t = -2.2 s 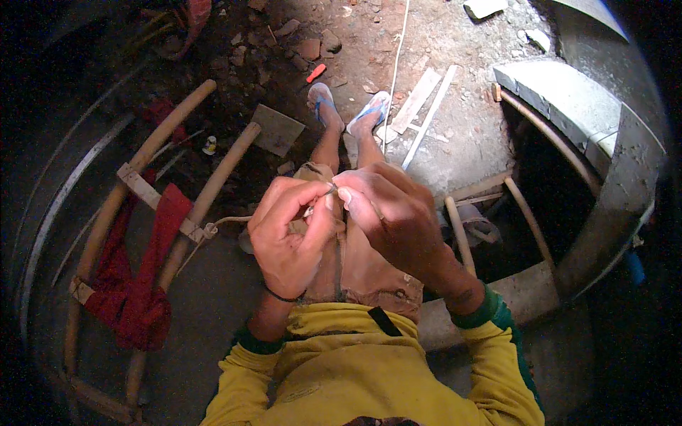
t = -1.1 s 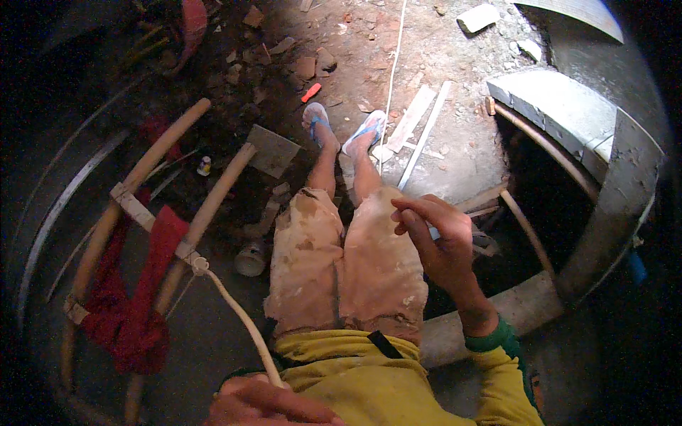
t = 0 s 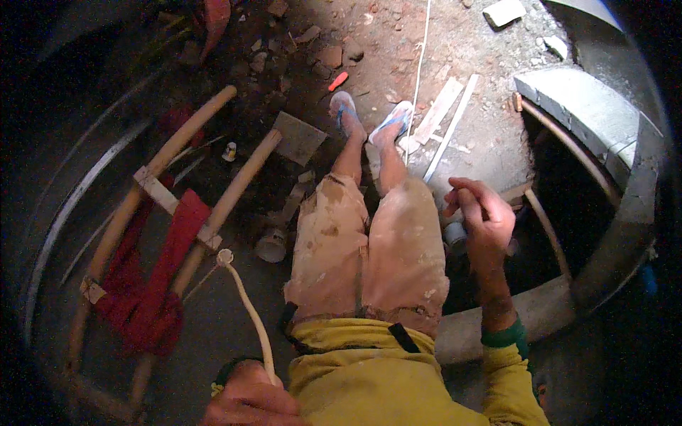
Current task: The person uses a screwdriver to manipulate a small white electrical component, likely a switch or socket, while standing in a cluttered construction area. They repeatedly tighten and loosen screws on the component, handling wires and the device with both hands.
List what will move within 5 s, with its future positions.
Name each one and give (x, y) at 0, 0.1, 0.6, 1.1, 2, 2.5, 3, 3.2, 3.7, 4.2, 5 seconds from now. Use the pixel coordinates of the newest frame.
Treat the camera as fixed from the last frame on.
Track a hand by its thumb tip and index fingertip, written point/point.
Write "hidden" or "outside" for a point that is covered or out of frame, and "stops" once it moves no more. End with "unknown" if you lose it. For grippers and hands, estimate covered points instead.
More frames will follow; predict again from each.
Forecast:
cream knotted electrical cord: (225, 258) (233, 249) (231, 251) (230, 252) (282, 294) (320, 320) (310, 317) (316, 323) (322, 332) (328, 341) (229, 243)
left hand: outside outside (277, 251)/(276, 251) (324, 228)/(323, 219) (393, 222)/(387, 217) (441, 231)/(442, 227) (443, 236)/(442, 229) (437, 229)/(435, 224) (427, 235)/(439, 230) (426, 234)/(423, 232) (320, 136)/(319, 134)
right hand: (462, 191)/(452, 183) (466, 188)/(456, 181) (435, 215)/(429, 205) (359, 224)/(355, 203) (412, 242)/(411, 225) (470, 206)/(458, 221) (459, 221)/(447, 236) (472, 236)/(464, 227) (442, 227)/(430, 250) (459, 247)/(467, 223) (450, 226)/(449, 232)

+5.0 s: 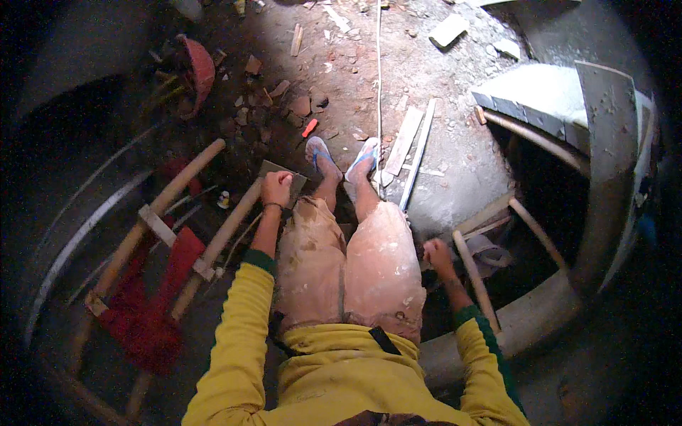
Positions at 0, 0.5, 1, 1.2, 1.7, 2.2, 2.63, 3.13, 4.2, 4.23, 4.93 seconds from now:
cream knotted electrical cord: (220, 272) hidden hidden hidden hidden (176, 329) (162, 340) (166, 347) hidden hidden hidden
left hand: (291, 177)/(290, 175) (251, 201)/(249, 200) (341, 209)/(340, 207) (331, 208)/(334, 208) (332, 227)/(335, 210) (207, 261)/(223, 249) (207, 306)/(223, 294) (231, 303)/(247, 297) (291, 286)/(298, 279) (295, 284)/(302, 276) (354, 232)/(361, 224)
right hand: (425, 243)/(425, 249) (406, 247)/(408, 251) (342, 225)/(338, 209) (328, 229)/(327, 212) (344, 214)/(350, 218) (276, 261)/(288, 242) (225, 320)/(215, 304) (340, 301)/(354, 285) (309, 310)/(309, 294) (324, 297)/(323, 284) (617, 195)/(617, 194)

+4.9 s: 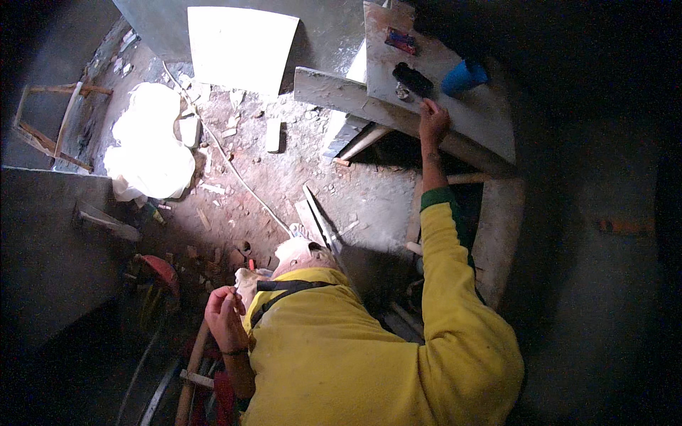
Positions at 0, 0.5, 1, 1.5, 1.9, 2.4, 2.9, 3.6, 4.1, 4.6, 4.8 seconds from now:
cream knotted electrical cord: hidden hidden hidden (231, 392) (215, 397) (209, 400) (218, 391) (253, 356) (255, 361) hidden hidden
small white electrical plug insert: (402, 93) (402, 93) (414, 91) (356, 103) (215, 301) (212, 330) (227, 328) (280, 337) (282, 338) (245, 305) (225, 288)
orange-handled screwdriver: (252, 263) (252, 263) (252, 263) (252, 263) (252, 263) (252, 263) (252, 263) (254, 269) (253, 261) (326, 136) (395, 74)
left hand: (230, 294)/(231, 290) (234, 282)/(236, 279) (215, 305)/(218, 301) (218, 316)/(220, 309) (226, 319)/(211, 301) (223, 331)/(211, 315) (243, 328)/(240, 315) (282, 336)/(285, 338) (286, 340)/(288, 339) (247, 304)/(252, 307) (224, 286)/(229, 288)
right hand: (424, 102)/(427, 100) (439, 112)/(434, 109) (409, 94)/(423, 85) (367, 108)/(375, 99) (239, 299)/(224, 284) (238, 335)/(225, 307) (261, 298)/(256, 298) (258, 264)/(257, 263) (259, 264)/(264, 263) (336, 157)/(339, 156) (393, 92)/(403, 91)

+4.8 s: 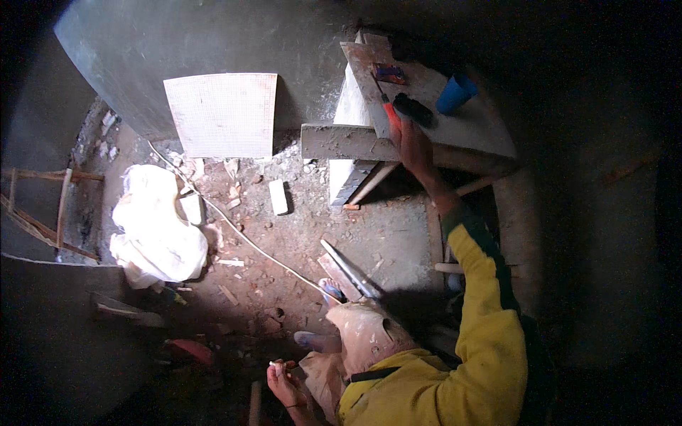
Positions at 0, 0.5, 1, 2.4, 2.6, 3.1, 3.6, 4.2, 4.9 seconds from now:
small white electrical plug insert: (276, 365) (270, 371) (276, 372) outside outside (292, 425) (282, 422) outside (266, 418)
orange-handled screwdriver: (390, 111) (374, 110) (435, 97) outside outside (262, 412) (261, 420) (252, 421) (253, 412)
left hand: (275, 363)/(281, 364) (269, 370)/(272, 367) (273, 374)/(276, 366) outside/(274, 417) outside/(274, 415) outside/(278, 414) outside/(282, 408) outside/(287, 417) (264, 425)/(260, 405)
right hand: (393, 129)/(401, 125) (383, 124)/(388, 117) (429, 110)/(432, 103) (365, 416)/(335, 405) (354, 414)/(334, 399) (288, 421)/(293, 406) (284, 423)/(289, 412) (281, 424)/(280, 417) (277, 418)/(279, 404)

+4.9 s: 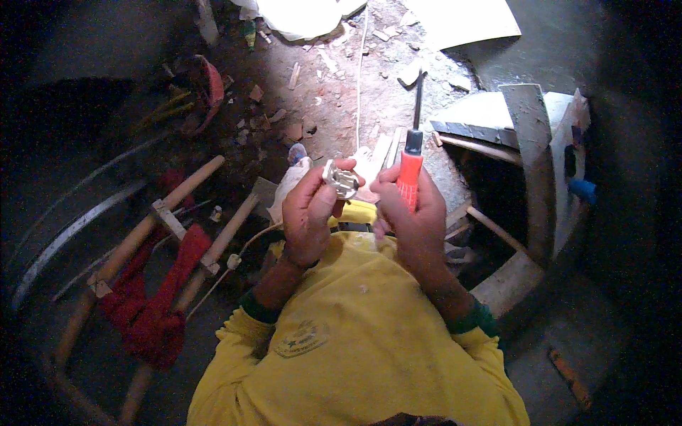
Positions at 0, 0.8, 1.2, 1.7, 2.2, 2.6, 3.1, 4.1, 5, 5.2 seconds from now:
cream knotted electrical cord: (233, 261) (232, 253) (228, 250) (229, 250) (230, 250) (231, 234) (220, 235) (216, 237) (207, 236) (207, 237)
small white electrical plug insert: (341, 180) (309, 182) (311, 182) (318, 180) (307, 196) (318, 223) (309, 217) (300, 216) (302, 206) (302, 206)
orange-handled screwdriver: (411, 158) (405, 241) (403, 237) (404, 236) (393, 250) (398, 268) (383, 253) (370, 259) (371, 250) (371, 245)
left hand: (333, 185)/(348, 163) (281, 198)/(315, 162) (283, 200)/(326, 161) (299, 197)/(325, 161) (285, 205)/(318, 174) (299, 228)/(333, 212) (288, 222)/(319, 201) (276, 219)/(316, 201) (281, 212)/(318, 194) (281, 212)/(318, 194)
right hand: (378, 191)/(381, 181) (413, 263)/(423, 228) (417, 262)/(414, 225) (408, 259)/(414, 226) (398, 268)/(413, 250) (396, 285)/(415, 267) (382, 268)/(403, 250) (371, 282)/(393, 260) (372, 264)/(389, 246) (376, 260)/(390, 234)

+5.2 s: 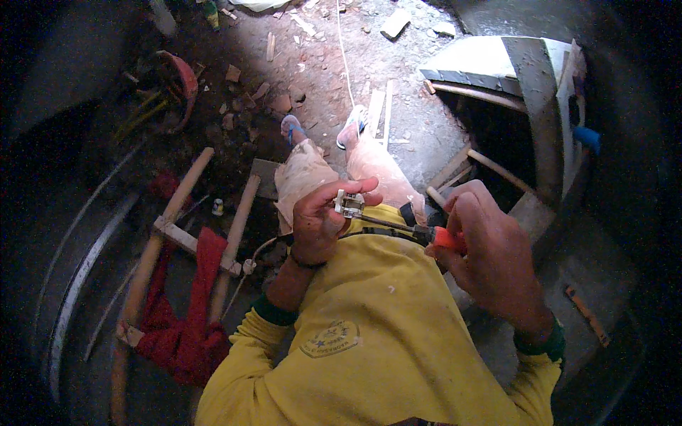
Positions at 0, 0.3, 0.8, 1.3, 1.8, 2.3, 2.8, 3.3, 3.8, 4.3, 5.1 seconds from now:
small white electrical plug insert: (348, 203) (352, 201) (341, 192) (349, 195) (348, 196) (345, 194) (347, 193) (347, 191) (343, 189) (348, 185) (353, 180)
orange-handled screwdriver: (435, 235) (436, 238) (433, 232) (433, 229) (428, 229) (424, 219) (426, 219) (425, 219) (422, 214) (427, 208) (429, 200)
left hand: (332, 219)/(358, 184) (338, 217)/(359, 180) (324, 191)/(350, 176) (336, 200)/(354, 175) (333, 204)/(355, 178) (332, 198)/(347, 174) (336, 195)/(351, 172) (335, 194)/(350, 171) (331, 190)/(347, 170) (332, 190)/(352, 168) (344, 181)/(357, 161)
right hand: (440, 249)/(454, 223) (443, 248)/(455, 220) (443, 250)/(450, 223) (440, 244)/(447, 227) (431, 243)/(442, 231) (427, 237)/(447, 221) (427, 232)/(449, 220) (428, 234)/(447, 212) (426, 231)/(446, 198) (424, 223)/(445, 200) (434, 214)/(451, 197)

